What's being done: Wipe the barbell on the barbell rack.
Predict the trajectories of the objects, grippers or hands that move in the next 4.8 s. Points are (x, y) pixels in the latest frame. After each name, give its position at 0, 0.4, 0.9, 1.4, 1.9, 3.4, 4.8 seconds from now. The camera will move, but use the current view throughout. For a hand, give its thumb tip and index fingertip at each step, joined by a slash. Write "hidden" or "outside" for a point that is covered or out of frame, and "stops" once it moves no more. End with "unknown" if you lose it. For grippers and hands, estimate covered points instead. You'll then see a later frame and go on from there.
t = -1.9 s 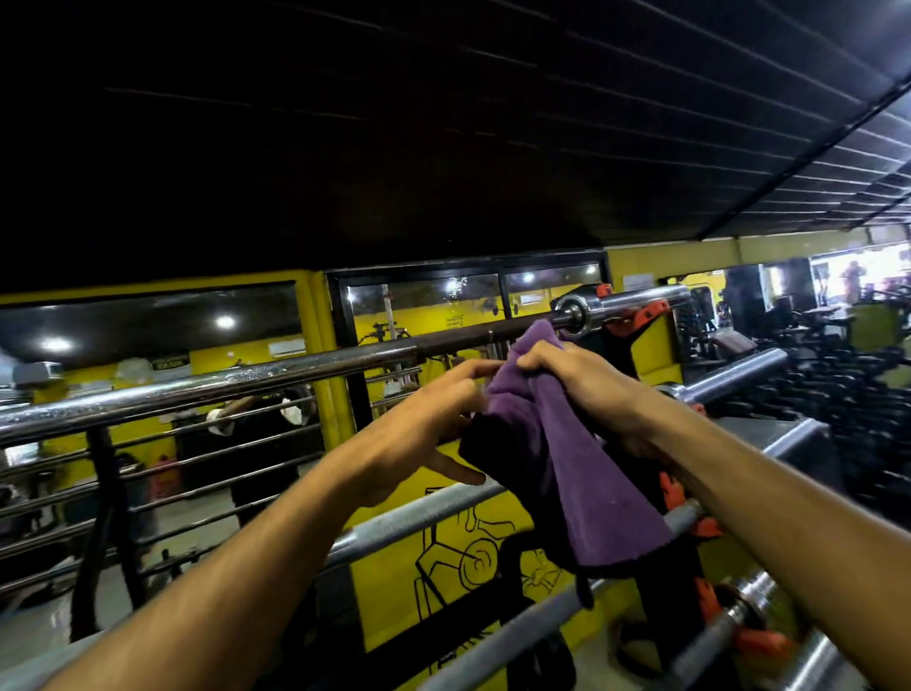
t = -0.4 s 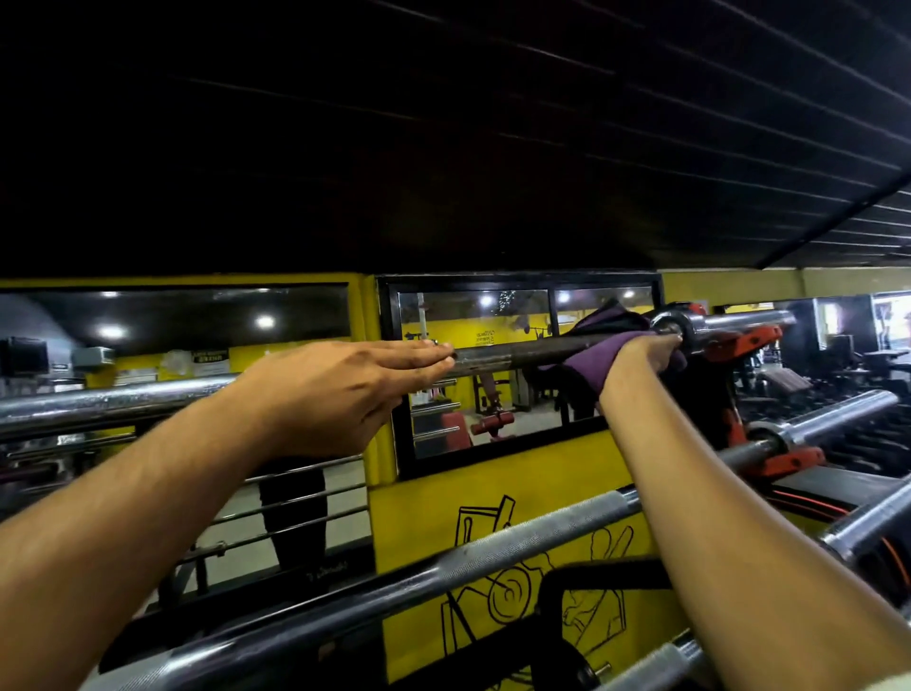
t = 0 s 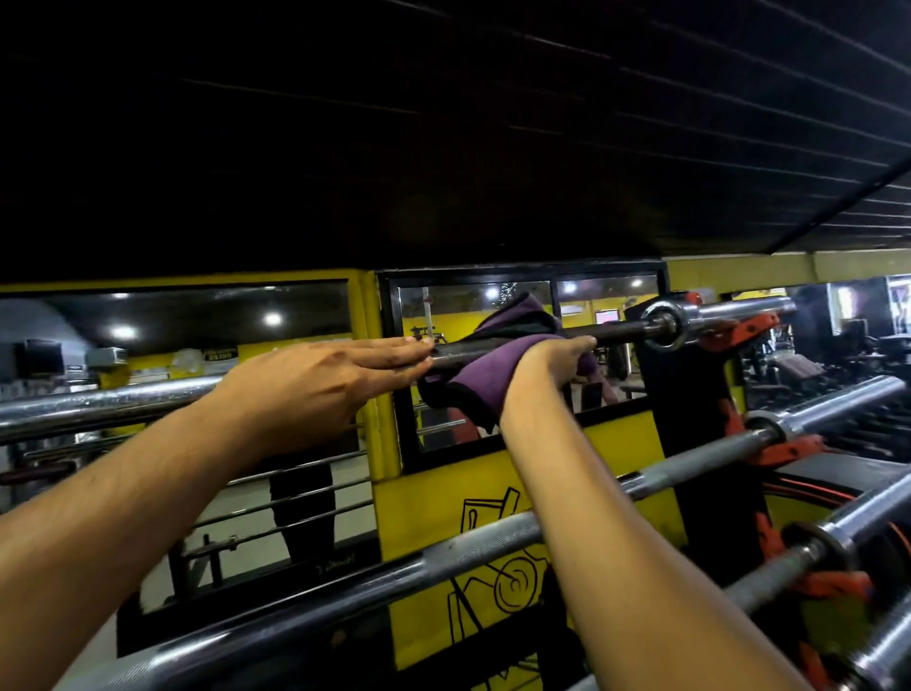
purple cleaning cloth: hidden hidden (468, 416) (496, 452) (546, 374) (455, 413) (365, 366)

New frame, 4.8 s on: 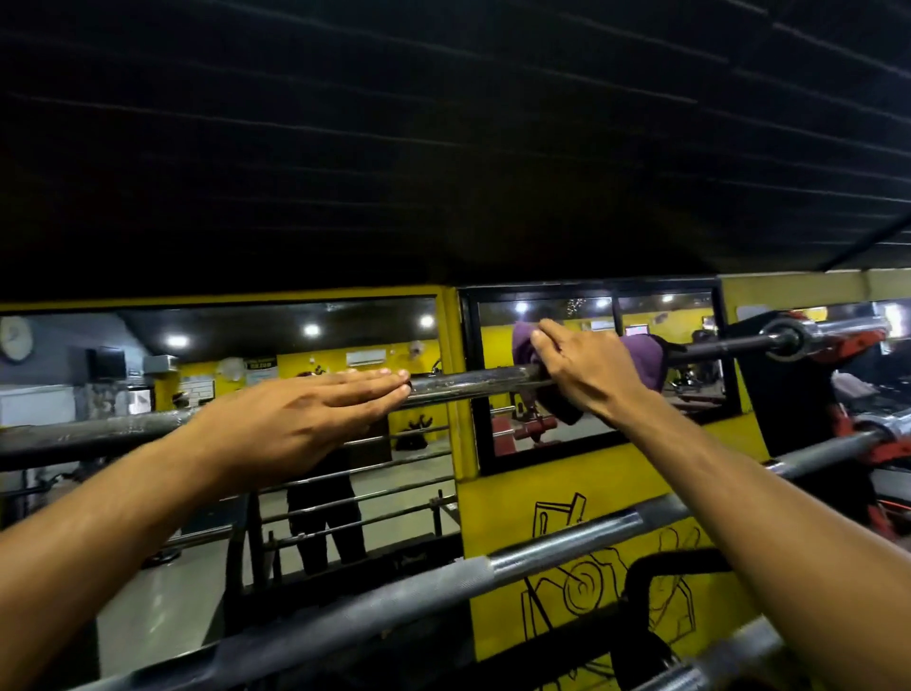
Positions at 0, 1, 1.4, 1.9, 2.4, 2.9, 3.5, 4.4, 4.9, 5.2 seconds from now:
purple cleaning cloth: (605, 363) (572, 374) (561, 381) (429, 401) (437, 410) (505, 409) (631, 582) (694, 378) (567, 353) (579, 352)
left hand: (354, 420)/(404, 382) (350, 424)/(406, 373) (215, 440)/(279, 387) (209, 441)/(263, 385) (217, 437)/(266, 382) (236, 435)/(277, 361) (607, 477)/(588, 494) (483, 405)/(507, 362) (428, 394)/(484, 367) unknown
right hand: (541, 330)/(547, 352) (526, 365)/(531, 354) (481, 346)/(493, 344) (311, 400)/(323, 372) (342, 391)/(361, 371) (432, 420)/(427, 382) (632, 472)/(622, 450) (751, 366)/(693, 353) (629, 353)/(598, 366) unknown

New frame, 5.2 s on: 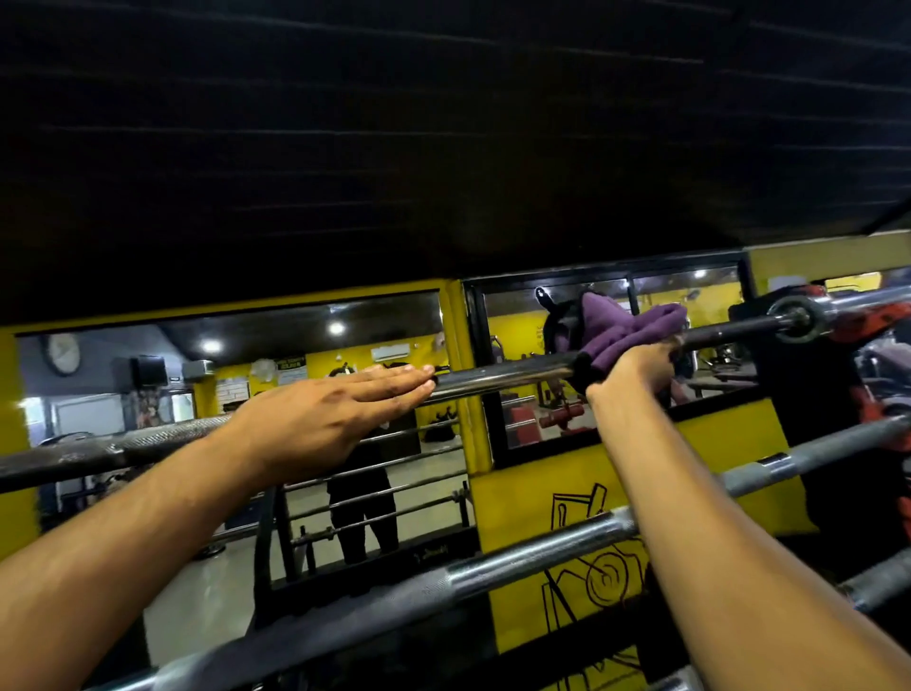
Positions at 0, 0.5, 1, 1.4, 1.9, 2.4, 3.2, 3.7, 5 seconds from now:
purple cleaning cloth: (555, 347) (578, 346) (546, 367) (448, 382) (432, 389) (331, 405) (181, 401) (4, 479) (124, 454)

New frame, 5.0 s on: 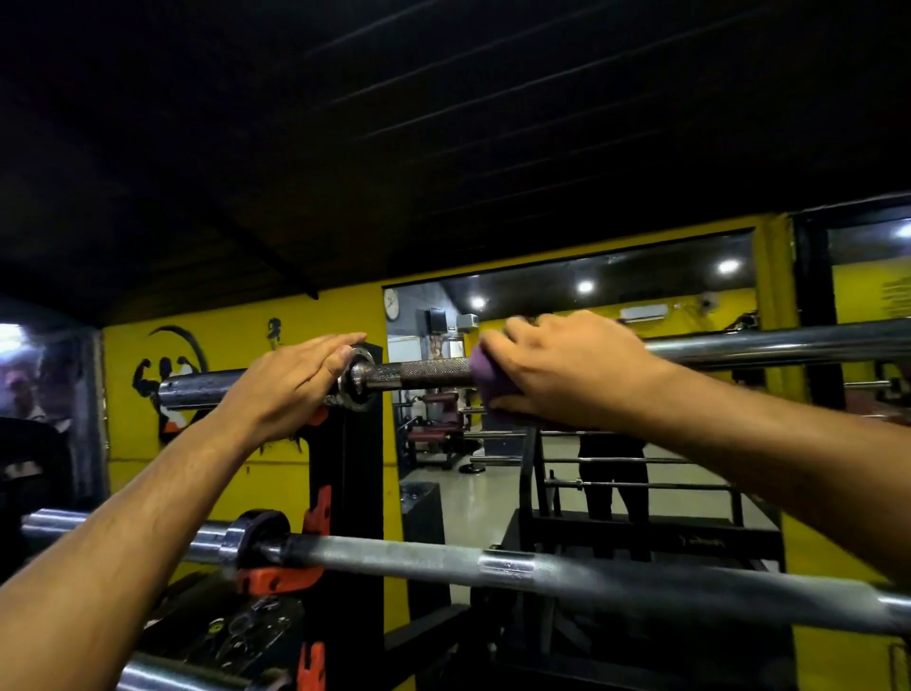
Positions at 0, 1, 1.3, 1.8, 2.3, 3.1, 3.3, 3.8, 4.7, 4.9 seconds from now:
purple cleaning cloth: (505, 373) (378, 376) (394, 363) (587, 476) (478, 378) (587, 387) (478, 403) (393, 453) outside hidden
left hand: (345, 348)/(363, 330) (331, 335)/(356, 342) (331, 336)/(354, 342) (331, 336)/(351, 335) (328, 339)/(349, 346) (323, 340)/(348, 335) (327, 339)/(347, 334) (334, 345)/(347, 331) outside unknown
right hand: (476, 402)/(478, 338) (350, 382)/(377, 353) (379, 400)/(381, 372) (667, 439)/(629, 447) (523, 361)/(555, 386) (651, 368)/(655, 372) (533, 372)/(539, 377) (401, 376)/(409, 397) outside unknown

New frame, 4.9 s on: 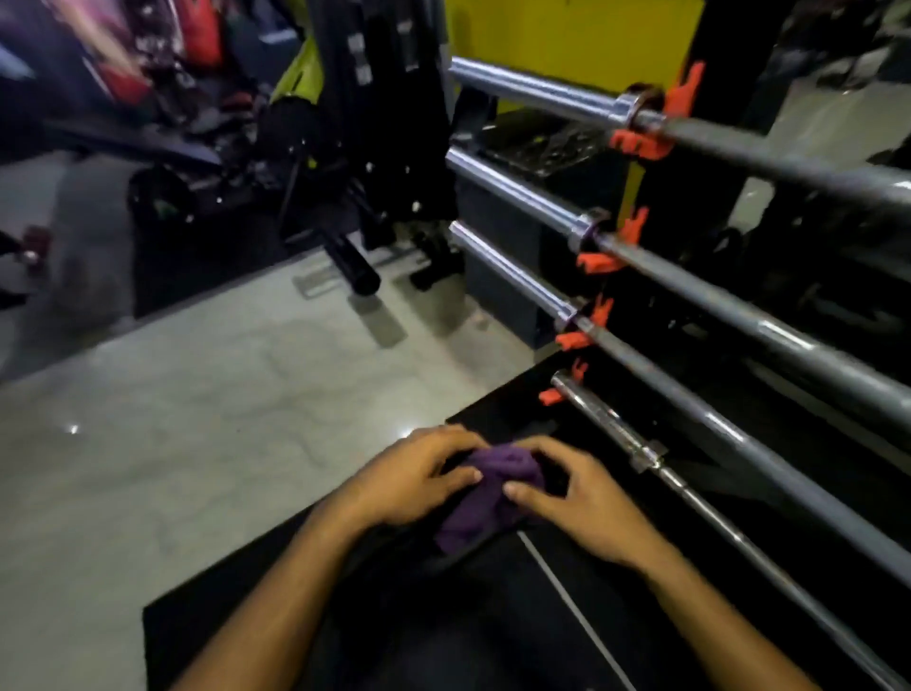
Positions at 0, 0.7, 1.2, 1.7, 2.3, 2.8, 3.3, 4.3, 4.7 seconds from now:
purple cleaning cloth: (487, 496) (207, 627) (138, 529) (256, 467) (285, 290) (346, 118) outside outside outside
left hand: (482, 470)/(490, 460) (182, 624)/(190, 591) (129, 532)/(139, 522) (229, 505)/(248, 488) (268, 281)/(286, 274) (336, 48)/(378, 20) outside outside outside
right hand: (506, 490)/(505, 462) (216, 594)/(218, 587) (207, 510)/(226, 532) (285, 440)/(281, 449) (285, 286)/(305, 277) (332, 82)/(371, 72) outside outside outside

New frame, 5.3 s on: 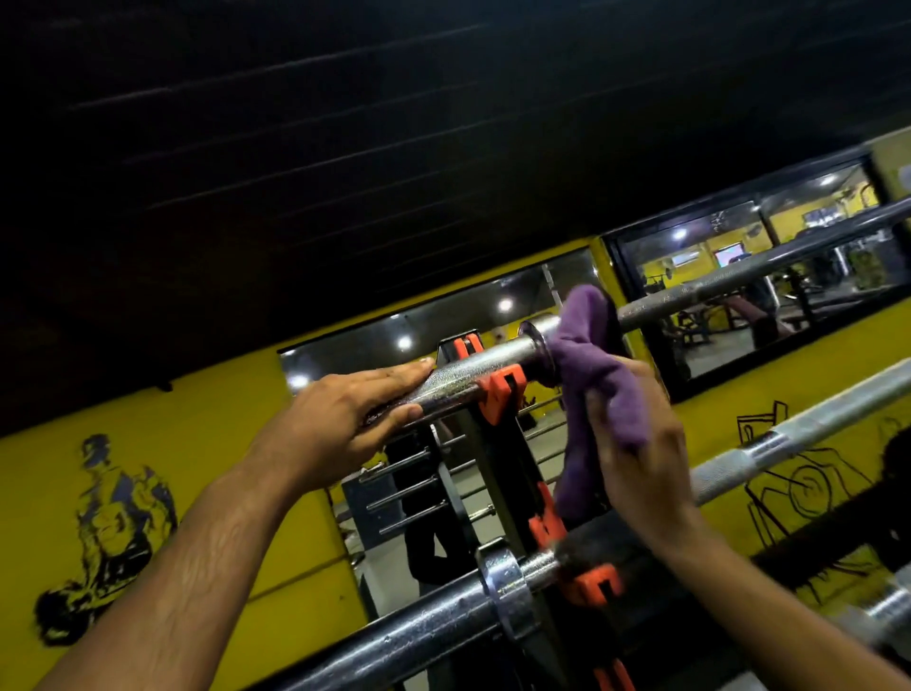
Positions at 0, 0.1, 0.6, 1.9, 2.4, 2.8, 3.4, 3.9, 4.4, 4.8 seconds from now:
purple cleaning cloth: (591, 392) (606, 430) (565, 399) (519, 379) (493, 319) (460, 378) (443, 379) (411, 383) (354, 406) (400, 380)
left hand: (415, 408)/(432, 354) (416, 408)/(432, 354) (417, 406)/(434, 352) (366, 424)/(366, 376) (341, 503)/(337, 426) outside/(306, 618) outside/(299, 610) outside/(287, 627) outside/(268, 654) outside/(270, 653)
right hand: (598, 389)/(596, 377) (621, 397)/(611, 408) (581, 343)/(541, 362) (473, 364)/(482, 337) (438, 307)/(457, 286) (421, 347)/(445, 340) (372, 385)/(409, 349) (374, 382)/(401, 366) (347, 385)/(350, 349) (371, 359)/(409, 332)

